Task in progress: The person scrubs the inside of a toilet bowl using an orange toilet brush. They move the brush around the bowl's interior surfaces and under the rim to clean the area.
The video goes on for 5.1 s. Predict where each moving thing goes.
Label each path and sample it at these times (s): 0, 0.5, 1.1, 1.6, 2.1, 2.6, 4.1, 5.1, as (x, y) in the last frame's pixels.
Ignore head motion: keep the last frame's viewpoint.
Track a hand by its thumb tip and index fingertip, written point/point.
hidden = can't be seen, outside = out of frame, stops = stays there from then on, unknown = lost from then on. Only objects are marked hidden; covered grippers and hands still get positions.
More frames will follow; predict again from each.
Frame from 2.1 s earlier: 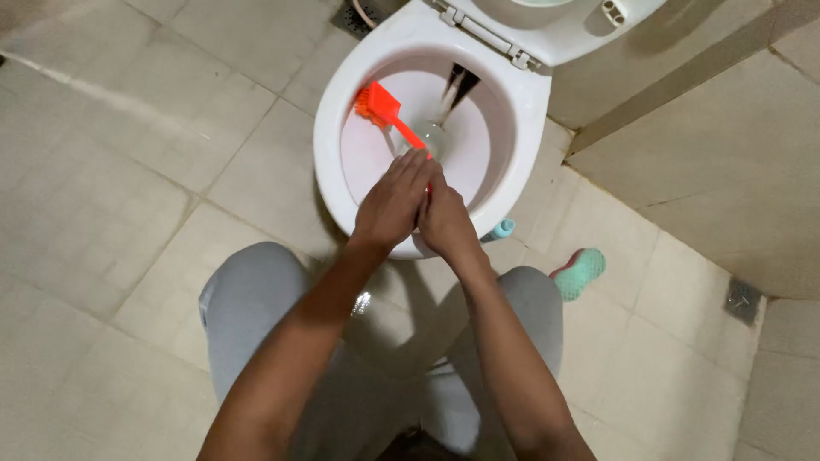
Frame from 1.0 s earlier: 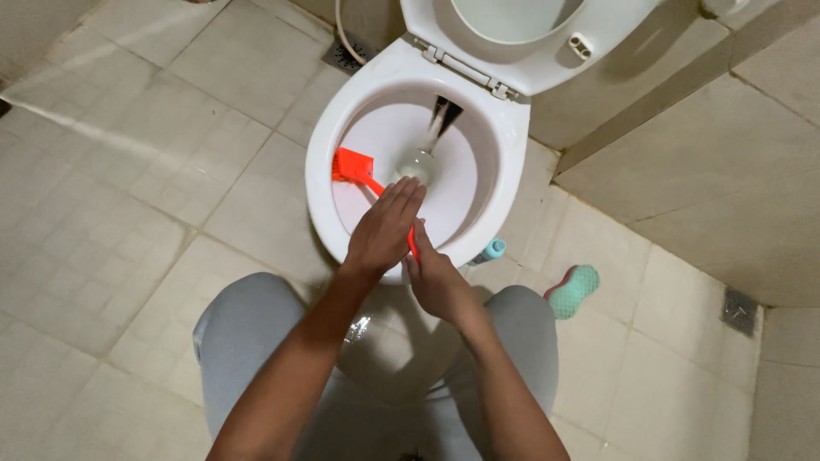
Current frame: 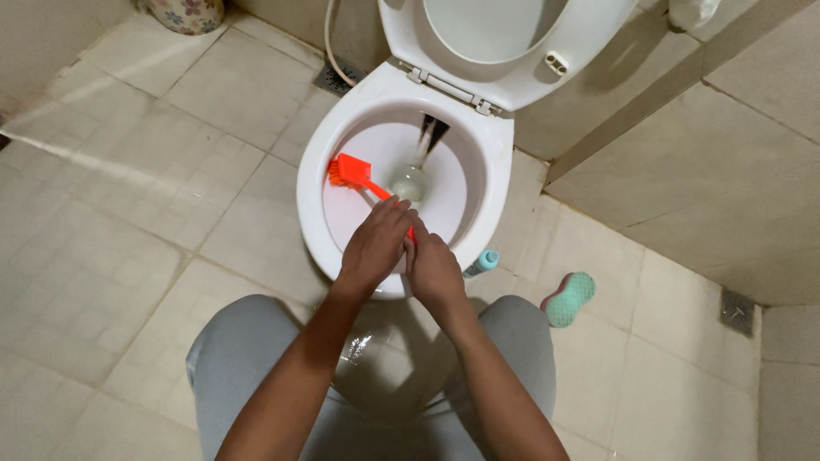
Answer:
orange toilet brush: (379, 192) (370, 201) (375, 197) (372, 195) (374, 197) (385, 189) (386, 205) (400, 202)
left hand: (396, 240)/(409, 213) (408, 228)/(407, 214) (397, 235)/(408, 210) (408, 230)/(408, 209) (403, 233)/(409, 218) (402, 231)/(410, 209) (402, 244)/(413, 224) (415, 231)/(424, 214)
right hand: (408, 239)/(411, 215) (410, 267)/(412, 232) (408, 253)/(409, 223) (399, 257)/(404, 228) (405, 269)/(411, 231) (407, 243)/(416, 219) (408, 254)/(417, 227) (423, 251)/(432, 223)

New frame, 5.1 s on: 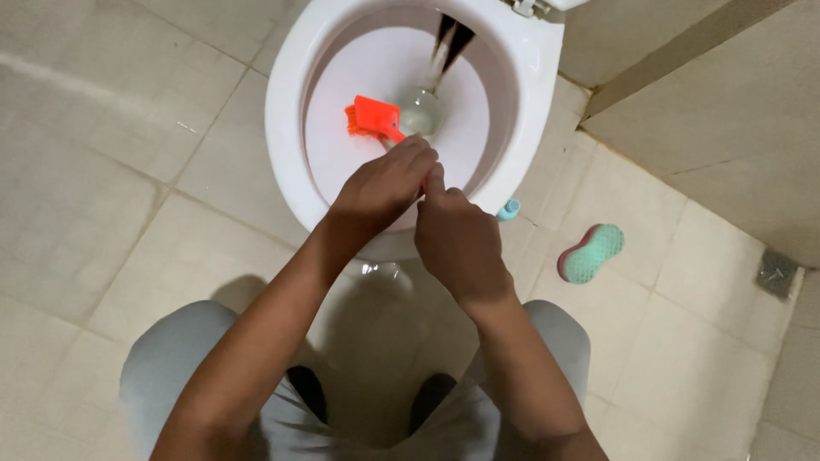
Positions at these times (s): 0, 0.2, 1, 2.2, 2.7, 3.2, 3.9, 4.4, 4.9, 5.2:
orange toilet brush: (396, 136) (400, 130) (380, 134) (371, 155) (372, 154) (365, 146) (359, 152) (366, 157) (378, 146) (384, 177)
left hand: (415, 176)/(428, 153) (416, 179)/(428, 152) (410, 182)/(414, 165) (411, 194)/(409, 194) (418, 189)/(413, 189) (416, 171)/(410, 169) (407, 173)/(404, 175) (415, 193)/(411, 184) (425, 186)/(420, 168) (436, 211)/(428, 205)
right hand: (425, 203)/(438, 165) (425, 197)/(431, 174) (421, 210)/(427, 179) (426, 221)/(432, 215) (437, 217)/(437, 210) (446, 214)/(431, 170) (435, 214)/(425, 180) (433, 220)/(427, 198) (433, 204)/(430, 191) (450, 234)/(443, 204)

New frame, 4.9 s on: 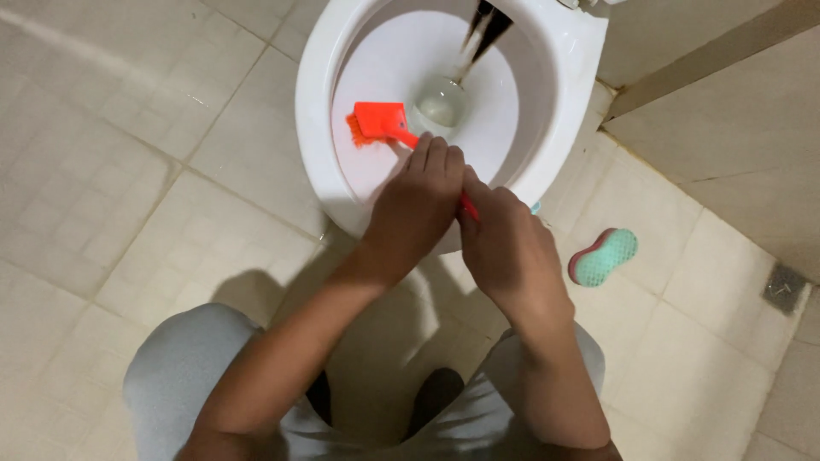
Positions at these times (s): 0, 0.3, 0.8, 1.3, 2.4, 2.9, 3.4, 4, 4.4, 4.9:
orange toilet brush: (407, 138) (411, 170) (419, 170) (427, 160) (446, 177) (447, 177) (450, 162) (446, 150) (456, 151) (455, 155)
left hand: (452, 183)/(449, 163) (461, 210)/(452, 203) (472, 208)/(463, 189) (480, 211)/(469, 176) (508, 237)/(496, 197) (514, 236)/(498, 200) (505, 217)/(492, 184) (502, 208)/(487, 159) (503, 214)/(494, 161) (512, 213)/(499, 179)
right hand: (463, 205)/(460, 189) (478, 237)/(472, 205) (486, 235)/(482, 203) (482, 228)/(480, 197) (507, 248)/(499, 212) (507, 243)/(493, 206) (512, 252)/(500, 208) (501, 243)/(496, 194) (501, 247)/(497, 194) (511, 253)/(501, 204)

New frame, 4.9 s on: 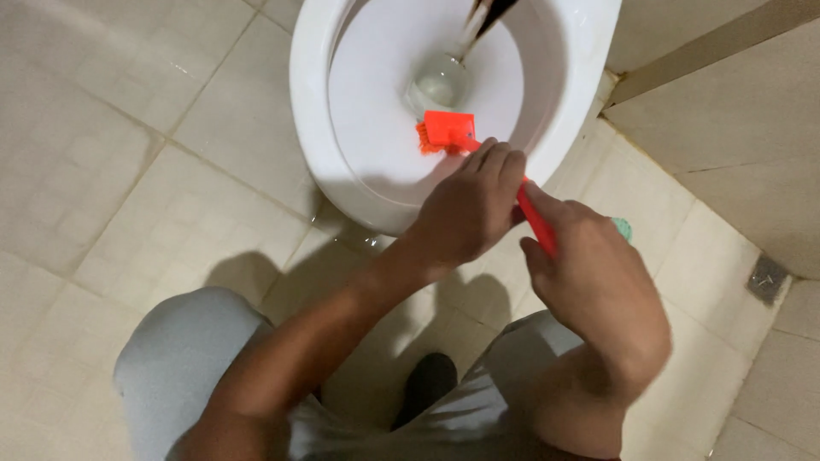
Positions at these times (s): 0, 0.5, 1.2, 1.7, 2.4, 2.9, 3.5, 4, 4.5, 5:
orange toilet brush: (473, 146) (441, 139) (414, 104) (414, 116) (460, 156) (455, 147) (445, 165) (432, 175) (421, 165) (412, 140)
left hand: (526, 209)/(516, 174) (509, 196)/(494, 172) (464, 148)/(462, 124) (462, 156)/(462, 144) (509, 196)/(506, 182) (498, 190)/(499, 172) (498, 200)/(496, 195) (491, 211)/(488, 203) (482, 199)/(477, 190) (469, 180)/(465, 160)
right hand: (526, 250)/(518, 199) (528, 241)/(517, 181) (472, 197)/(475, 141) (472, 207)/(475, 155) (514, 246)/(515, 193) (502, 237)/(505, 181) (520, 251)/(519, 204) (514, 254)/(504, 198) (505, 241)/(504, 194) (484, 209)/(488, 168)

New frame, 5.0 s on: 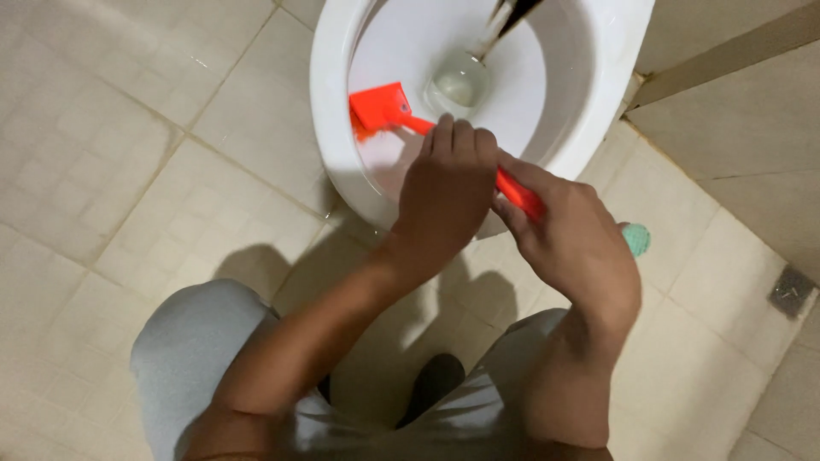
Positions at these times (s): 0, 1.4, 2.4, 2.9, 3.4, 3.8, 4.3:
orange toilet brush: (422, 127) (432, 86) (443, 88) (443, 90) (443, 102) (440, 105) (435, 96)
left hand: (479, 169)/(476, 148) (476, 138)/(480, 120) (472, 141)/(476, 132) (483, 140)/(482, 125) (481, 153)/(475, 144) (478, 162)/(472, 153) (468, 145)/(471, 129)
right hand: (494, 200)/(499, 157) (481, 181)/(480, 146) (476, 183)/(472, 158) (488, 188)/(497, 134) (474, 205)/(484, 149) (476, 215)/(482, 156) (466, 197)/(465, 168)

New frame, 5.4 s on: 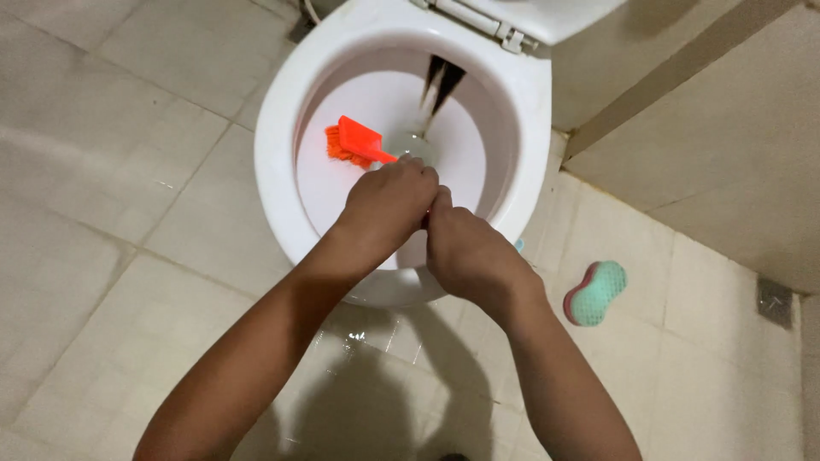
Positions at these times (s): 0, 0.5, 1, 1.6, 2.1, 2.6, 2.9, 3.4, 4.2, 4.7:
orange toilet brush: (387, 158) (388, 174) (374, 171) (374, 192) (416, 196) (423, 197) (411, 233) (514, 279) (464, 209) (376, 189)
left hand: (428, 205)/(423, 194) (421, 223)/(416, 213) (438, 217)/(419, 198) (466, 229)/(438, 218) (495, 237)/(471, 223) (484, 224)/(477, 221) (490, 266)/(487, 260) (464, 276)/(464, 276) (451, 215)/(422, 215) (448, 227)/(431, 213)
right hand: (440, 229)/(439, 213) (430, 248)/(438, 227) (462, 248)/(449, 213) (482, 257)/(462, 227) (507, 261)/(482, 233) (528, 265)/(507, 240) (539, 323)/(519, 265) (545, 327)/(527, 269) (528, 261)/(504, 213) (464, 268)/(459, 235)

